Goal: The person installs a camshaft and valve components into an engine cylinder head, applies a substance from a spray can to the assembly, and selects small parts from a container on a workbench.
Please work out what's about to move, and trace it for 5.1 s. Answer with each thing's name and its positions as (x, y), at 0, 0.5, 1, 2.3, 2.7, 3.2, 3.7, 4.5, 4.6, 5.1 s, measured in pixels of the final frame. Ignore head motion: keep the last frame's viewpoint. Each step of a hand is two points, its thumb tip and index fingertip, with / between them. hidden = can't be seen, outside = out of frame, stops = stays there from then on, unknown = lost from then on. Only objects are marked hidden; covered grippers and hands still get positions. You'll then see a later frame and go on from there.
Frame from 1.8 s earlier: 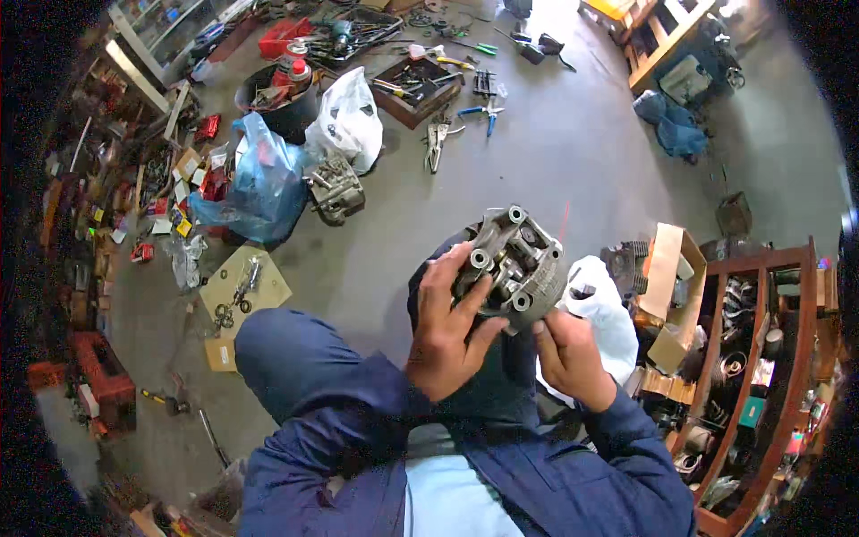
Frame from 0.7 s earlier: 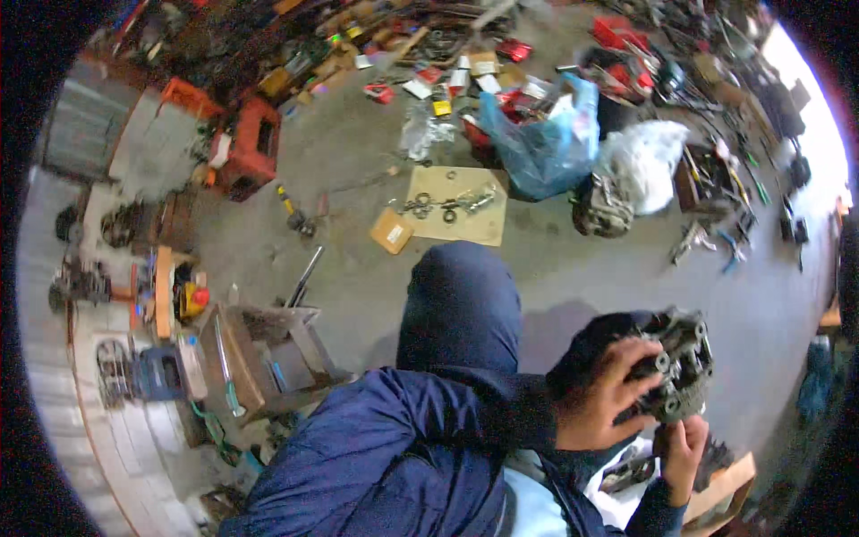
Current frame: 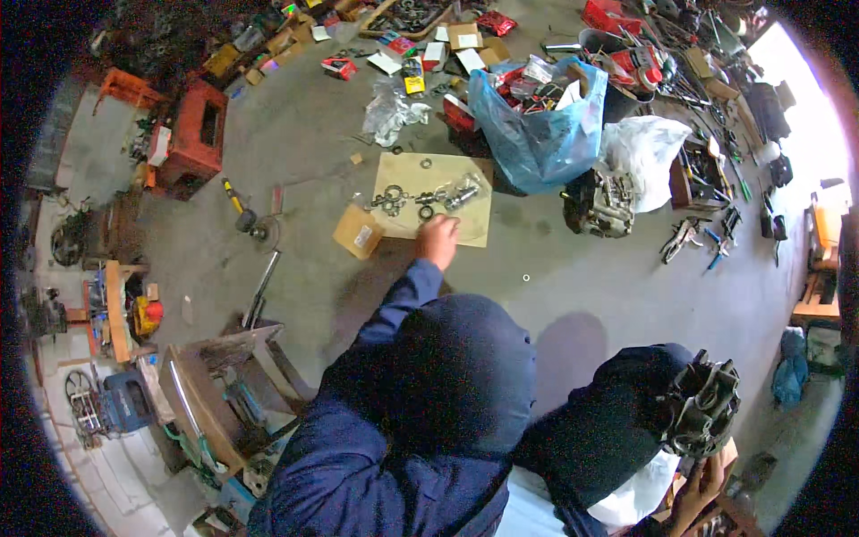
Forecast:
grey metal engine cylinder head: (698, 405) (696, 414) (691, 417) (693, 418) (703, 417) (706, 422) (687, 419) stops
small steel rocker arm: hidden hidden hidden hidden hidden hidden (345, 186) (751, 407) (750, 410) (737, 430)
short steel rocker shaft: hidden hidden hidden (505, 263) hidden hidden hidden hidden hidden (729, 437)
left hand: (451, 229)/(450, 222) (470, 224)/(467, 222) (513, 279)/(512, 273) (499, 271)/(499, 265) (416, 240)/(416, 237) (380, 199)/(377, 194) (363, 180)/(358, 176) (744, 395)/(746, 383) (752, 396)/(753, 386) (736, 417)/(747, 424)
right hand: (698, 458)/(710, 446) (691, 469)/(710, 455) (692, 467)/(703, 455) (723, 419)/(731, 410) (728, 415)/(738, 411) (729, 427)/(737, 407) (759, 426)/(769, 411) (752, 425)/(769, 403) (750, 425)/(762, 405) (735, 443)/(731, 433)

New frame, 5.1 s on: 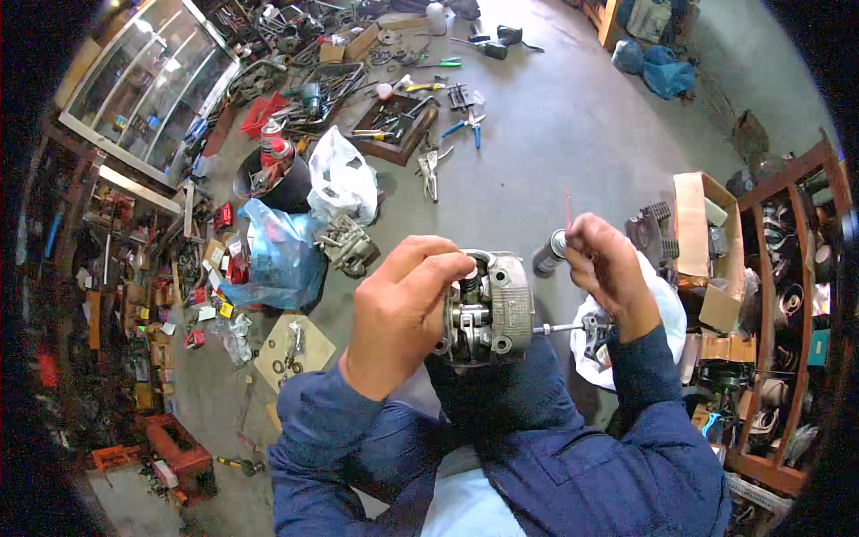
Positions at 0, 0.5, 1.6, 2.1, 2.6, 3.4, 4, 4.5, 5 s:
small steel rocker arm: (470, 275) hidden hidden hidden hidden (462, 242) (464, 274) (461, 283) (455, 286)
short steel rocker shaft: (570, 239) (540, 284) (530, 293) (528, 291) (539, 291) hidden hidden hidden hidden
left hand: (447, 275)/(466, 260) (471, 278)/(474, 277) (460, 280)/(458, 263) (454, 287)/(449, 280) (465, 299)/(468, 291) (476, 284)/(448, 240) (452, 293)/(451, 271) (451, 302)/(445, 267) (444, 299)/(456, 273)
right hand: (586, 232)/(568, 233) (521, 296)/(517, 281) (504, 295)/(505, 288) (504, 294)/(506, 286) (516, 289)/(513, 285) (472, 227)/(446, 215) (474, 262)/(461, 253) (471, 270)/(465, 260) (518, 271)/(519, 264)

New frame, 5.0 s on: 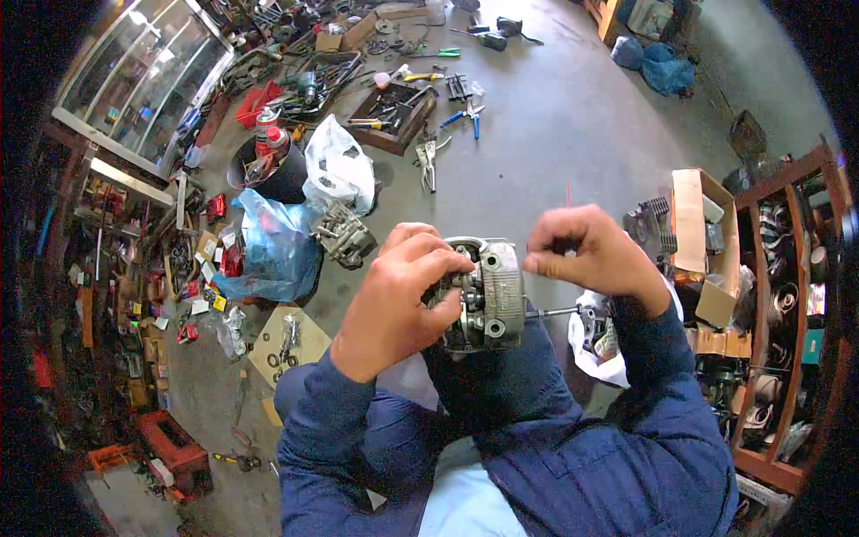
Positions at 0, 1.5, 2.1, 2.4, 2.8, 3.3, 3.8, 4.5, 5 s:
grey metal engine cylinder head: (481, 294) (487, 298) (486, 299) (486, 297) (467, 309) (493, 253) (499, 251) (469, 309) (471, 311)
long steel bolt with nut: (554, 311) (554, 311) (554, 311) (554, 311) (562, 302) (572, 289) (561, 309) (543, 341) (543, 341)
small steel rocker arm: (466, 278) (474, 283) (472, 282) (453, 234) (433, 223) (419, 202) (423, 167) (398, 272) (381, 303)
left hand: (454, 291)/(467, 265) (457, 296)/(475, 268) (457, 292)/(474, 264) (448, 251)/(456, 229) (420, 222)/(436, 210) (404, 187)/(427, 199) (440, 172)/(432, 179) (389, 271)/(411, 260) (381, 301)/(386, 287)
right hand: (528, 263)/(529, 256) (510, 281)/(509, 278) (511, 283)/(511, 278) (552, 269)/(546, 262) (505, 359)/(465, 255) (491, 218)/(473, 203) (539, 195)/(496, 203) (502, 204)/(477, 209) (500, 214)/(483, 201)

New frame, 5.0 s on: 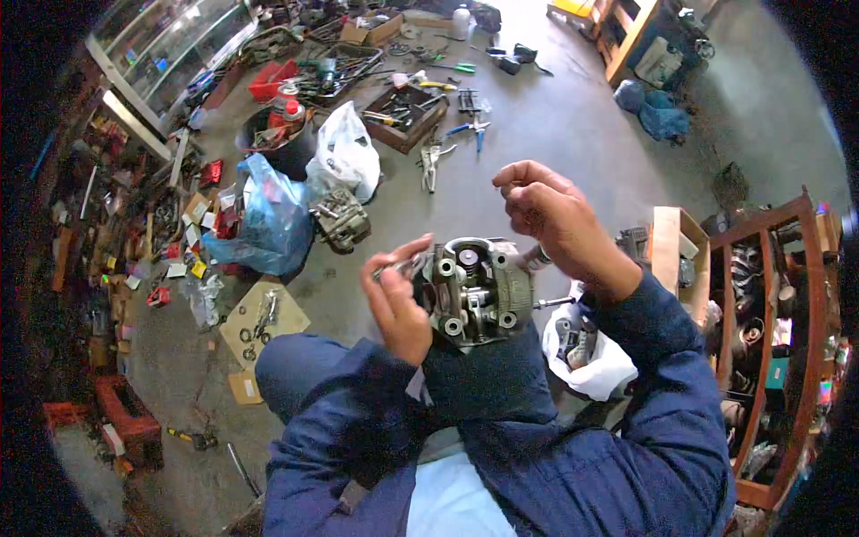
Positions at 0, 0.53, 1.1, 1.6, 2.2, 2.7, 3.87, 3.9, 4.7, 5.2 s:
grey metal engine cylinder head: (475, 290) (505, 283) (488, 282) (483, 281) (483, 283) (484, 280) (487, 289) (489, 288) (483, 284) (486, 279)
long steel bolt with nut: (557, 302) (557, 302) (542, 305) (538, 302) (546, 304) (559, 302) (571, 277) (579, 274) (553, 276) (558, 275)
small steel rocker arm: (391, 273) (473, 287) (468, 316) (455, 313) (455, 314) (444, 326) (449, 341) (450, 341) (459, 334) (468, 330)
left hand: (392, 271)/(398, 258) (480, 281)/(472, 277) (472, 318)/(468, 296) (456, 325)/(459, 293) (455, 323)/(458, 296) (462, 314)/(449, 307) (469, 331)/(452, 325) (468, 332)/(453, 324) (464, 328)/(456, 312) (474, 330)/(468, 306)
right hand: (516, 204)/(501, 192) (538, 275)/(530, 277) (549, 323)/(551, 324) (555, 310)/(554, 319) (549, 319)/(549, 313) (545, 319)/(545, 309) (563, 295)/(561, 289) (570, 292)/(564, 287) (589, 271)/(575, 295) (597, 264)/(583, 287)

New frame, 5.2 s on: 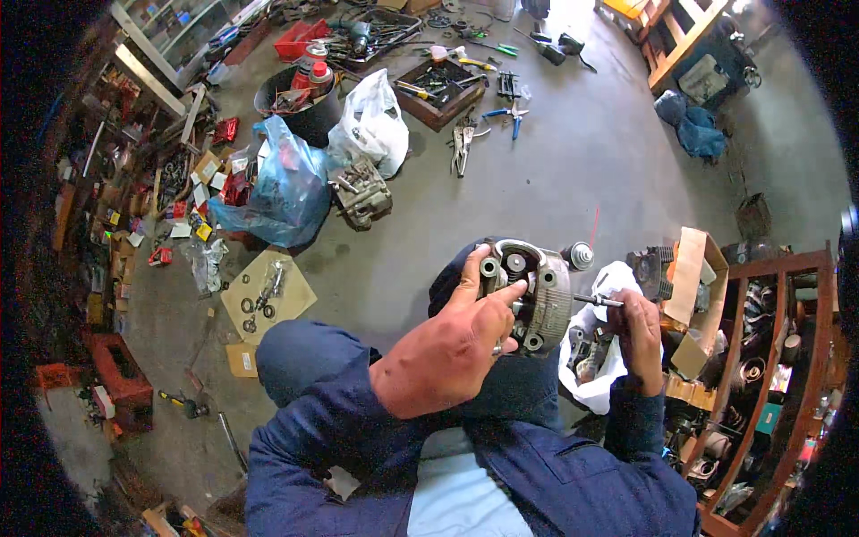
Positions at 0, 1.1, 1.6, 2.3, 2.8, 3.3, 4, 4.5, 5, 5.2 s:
grey metal engine cylinder head: (526, 295) (526, 310) (529, 302) (527, 295) (530, 298) (522, 307) (586, 312) (588, 275) (514, 237) (530, 256)
long steel bolt with nut: (599, 301) (606, 306) (606, 306) (606, 306) (606, 306) (606, 306) (639, 310) (630, 282) (616, 244) (618, 259)
small steel rocker arm: (498, 348) (478, 201) (495, 305) (533, 350) (511, 342) (429, 284) hidden hidden (457, 198) (469, 219)
left hand: (503, 347)/(503, 324) (502, 225)/(517, 209) (509, 316)/(504, 288) (532, 356)/(531, 317) (531, 348)/(525, 344) (492, 335)/(451, 279) (619, 372)/(617, 297) (604, 324)/(617, 257) (516, 251)/(472, 203) (524, 278)/(481, 222)
right hand: (634, 290)/(614, 311) (585, 246)/(575, 234) (542, 271)/(539, 255) (563, 272)/(552, 249) (589, 305)/(581, 279) (594, 342)/(572, 336) (615, 304)/(589, 285) (614, 262)/(591, 239) (553, 284)/(551, 265) (577, 320)/(584, 276)

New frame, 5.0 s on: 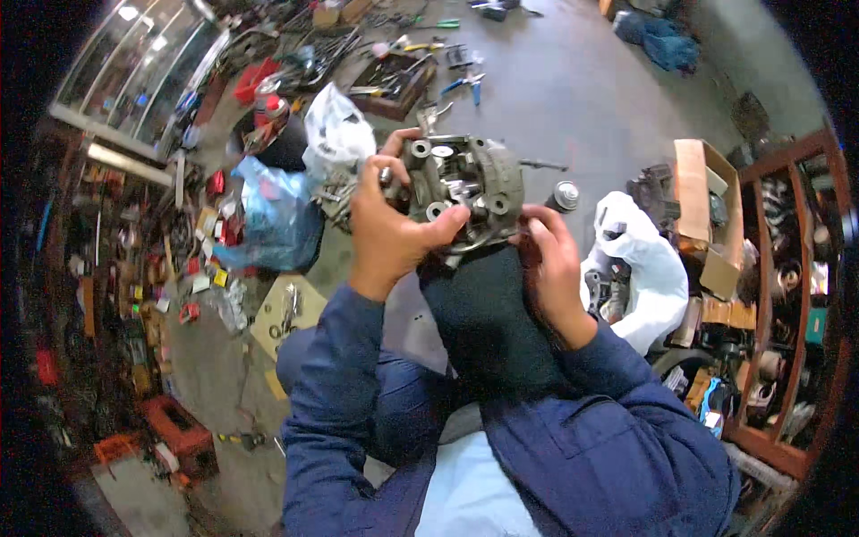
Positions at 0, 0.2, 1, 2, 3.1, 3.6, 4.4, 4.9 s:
grey metal engine cylinder head: (463, 195) (482, 208) (561, 230) (549, 224) (474, 240) (476, 242) (466, 249) (476, 244)
long steel bolt with nut: (544, 165) (524, 181) hidden hidden (547, 162) (544, 229) (555, 229) (555, 229)
small steel rocker arm: (387, 176) (409, 192) hidden hidden (459, 215) (456, 222) (454, 241) (466, 237)
dark metal striking tool: hidden hidden hidden hidden hidden hidden (543, 233) (599, 247)
left hand: (459, 206)/(403, 176) (477, 231)/(423, 191) (291, 368)/(294, 364) (297, 344)/(295, 340) (462, 221)/(458, 200) (457, 233)/(454, 209) (466, 244)/(449, 228) (476, 239)/(463, 224)
right hand: (526, 231)/(520, 213) (550, 260)/(555, 214) (580, 282)/(592, 246) (586, 288)/(599, 246) (566, 232)/(564, 200) (568, 221)/(567, 215) (527, 245)/(525, 232) (600, 258)/(603, 221)

